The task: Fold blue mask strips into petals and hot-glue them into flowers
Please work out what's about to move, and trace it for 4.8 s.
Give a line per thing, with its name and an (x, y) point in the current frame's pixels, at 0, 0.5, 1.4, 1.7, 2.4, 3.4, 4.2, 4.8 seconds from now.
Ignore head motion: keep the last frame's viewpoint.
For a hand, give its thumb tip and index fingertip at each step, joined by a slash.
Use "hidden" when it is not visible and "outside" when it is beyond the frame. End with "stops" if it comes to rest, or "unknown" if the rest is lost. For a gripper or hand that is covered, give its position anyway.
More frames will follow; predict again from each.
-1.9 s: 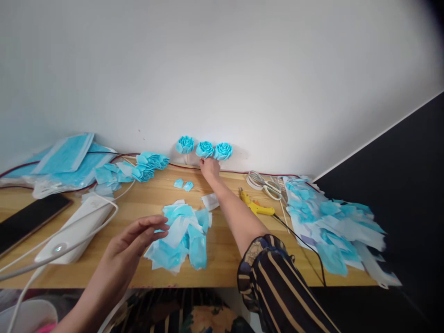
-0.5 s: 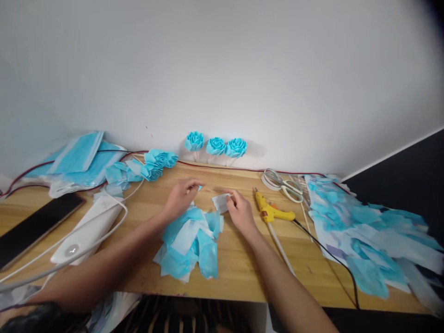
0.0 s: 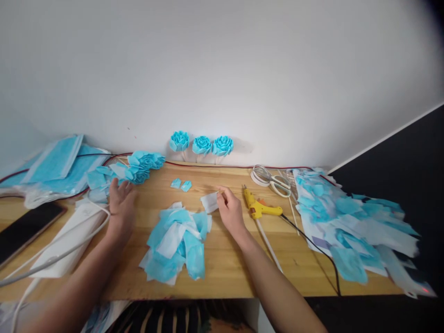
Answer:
white and blue mask strip: (210, 202) (210, 202) (210, 202) (211, 202) (196, 190) (197, 190) (192, 187) (192, 192)
left hand: (140, 190)/(117, 178) (143, 178)/(127, 165) (176, 181)/(181, 177) (175, 184)/(181, 182) (197, 186)/(198, 181) (194, 188)/(199, 184) (187, 182)/(188, 182) (190, 183)/(191, 181)
right hand: (220, 195)/(214, 189) (220, 194)/(213, 190) (228, 190)/(225, 182) (219, 193)/(217, 188) (201, 179)/(201, 175) (200, 191)/(196, 180) (204, 187)/(200, 174) (202, 187)/(199, 190)

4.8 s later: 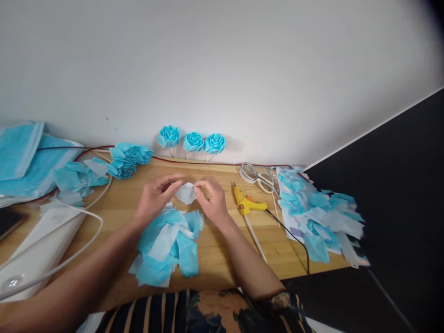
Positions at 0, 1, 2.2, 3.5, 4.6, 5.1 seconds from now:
left hand: (183, 184)/(184, 180) (178, 180)/(178, 182) (174, 175)/(182, 176) (190, 192)/(185, 200) (183, 185)/(182, 185) (183, 184)/(184, 182)
right hand: (196, 187)/(193, 190) (194, 190)/(199, 168) (200, 189)/(195, 187) (191, 190)/(189, 175) (202, 183)/(201, 167) (195, 191)/(191, 190)

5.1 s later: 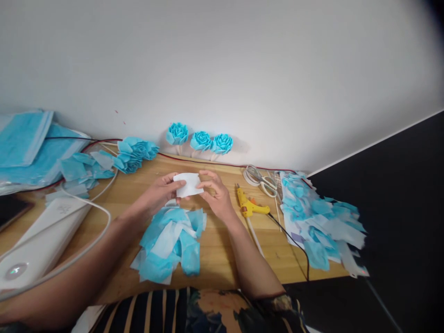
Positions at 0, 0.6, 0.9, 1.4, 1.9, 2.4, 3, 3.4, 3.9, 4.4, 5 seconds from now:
left hand: (189, 182)/(190, 180) (192, 185)/(189, 178) (190, 184)/(190, 174) (191, 186)/(185, 162) (190, 187)/(187, 162) (192, 184)/(190, 190) (190, 184)/(186, 191) (190, 185)/(187, 194) (194, 190)/(191, 195) (194, 192)/(191, 194) (193, 190)/(192, 190)
right hand: (201, 191)/(197, 189) (199, 187)/(200, 187) (199, 187)/(201, 186) (200, 186)/(203, 173) (196, 189)/(198, 172) (196, 188)/(199, 171) (197, 192)/(188, 192) (196, 189)/(194, 190) (196, 187)/(198, 188) (201, 186)/(201, 177) (197, 191)/(196, 175)

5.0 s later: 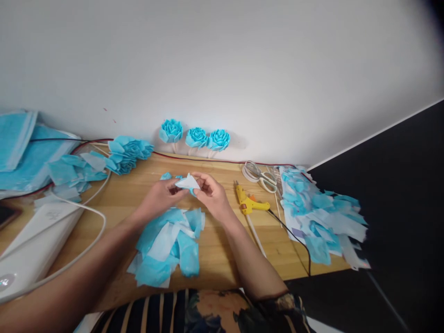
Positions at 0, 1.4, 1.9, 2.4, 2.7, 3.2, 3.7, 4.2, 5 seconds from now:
yellow hot glue gun: (246, 202) (256, 186) (230, 191) (225, 193) (225, 194) (226, 194) (226, 193) (226, 194) (220, 200)
left hand: (189, 190)/(188, 189) (187, 187)/(182, 194) (187, 191)/(182, 194) (186, 192)/(182, 195) (187, 191)/(181, 196) (188, 193)/(182, 198) (186, 191)/(181, 197) stops
right hand: (193, 191)/(192, 174) (251, 191)/(246, 175) (234, 195)/(220, 181) (224, 198)/(216, 181) (223, 198)/(215, 181) (223, 199)/(216, 180) (222, 199)/(217, 181) (222, 201)/(217, 181) (217, 210)/(212, 186)

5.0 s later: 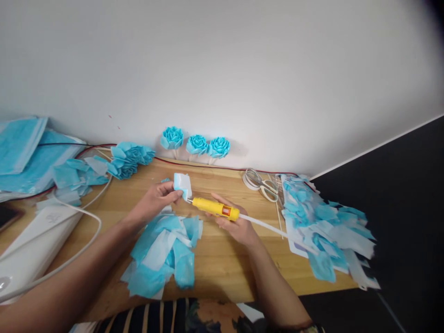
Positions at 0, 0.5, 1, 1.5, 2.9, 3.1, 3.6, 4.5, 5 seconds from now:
white and blue mask strip: (182, 185) (179, 182) (179, 182) (185, 189) (181, 182) (182, 183) (184, 185) (189, 191) (192, 189)
yellow hot glue gun: (216, 209) (225, 201) (220, 198) (228, 206) stops
left hand: (183, 192)/(178, 201) (180, 188)/(175, 199) (180, 188)/(174, 199) (186, 196)/(177, 206) (184, 189)/(186, 185) (185, 190)/(186, 185) (187, 192)/(188, 187) (191, 198)/(188, 199) (194, 204)/(192, 203)
right hand: (214, 218)/(210, 194) (226, 207)/(216, 190) (222, 204)/(217, 184) (204, 209)/(207, 179) (194, 193)/(197, 168) (187, 201)/(195, 171) (191, 198)/(193, 174) (192, 200)/(193, 178) (193, 198)/(197, 174)

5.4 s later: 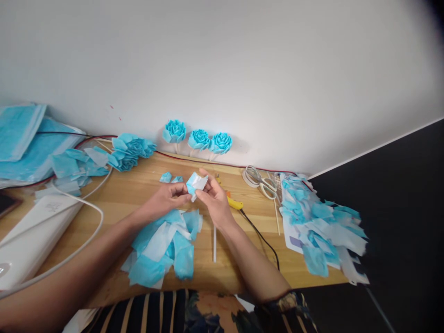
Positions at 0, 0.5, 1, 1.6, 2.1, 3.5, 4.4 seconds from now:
white and blue mask strip: (196, 184) (202, 183) (196, 185) (193, 189) (195, 196) (189, 195) (186, 194)
left hand: (194, 197)/(188, 200) (193, 193)/(195, 189) (190, 189)/(191, 186) (190, 190)/(184, 197) (195, 196)/(190, 202) (189, 190)/(185, 197) (188, 186)/(184, 193)
right hand: (196, 190)/(199, 170) (199, 187)/(203, 169) (196, 192)/(200, 169) (202, 186)/(204, 167) (199, 189)/(202, 169) (199, 193)/(190, 195) (201, 195)/(190, 195)

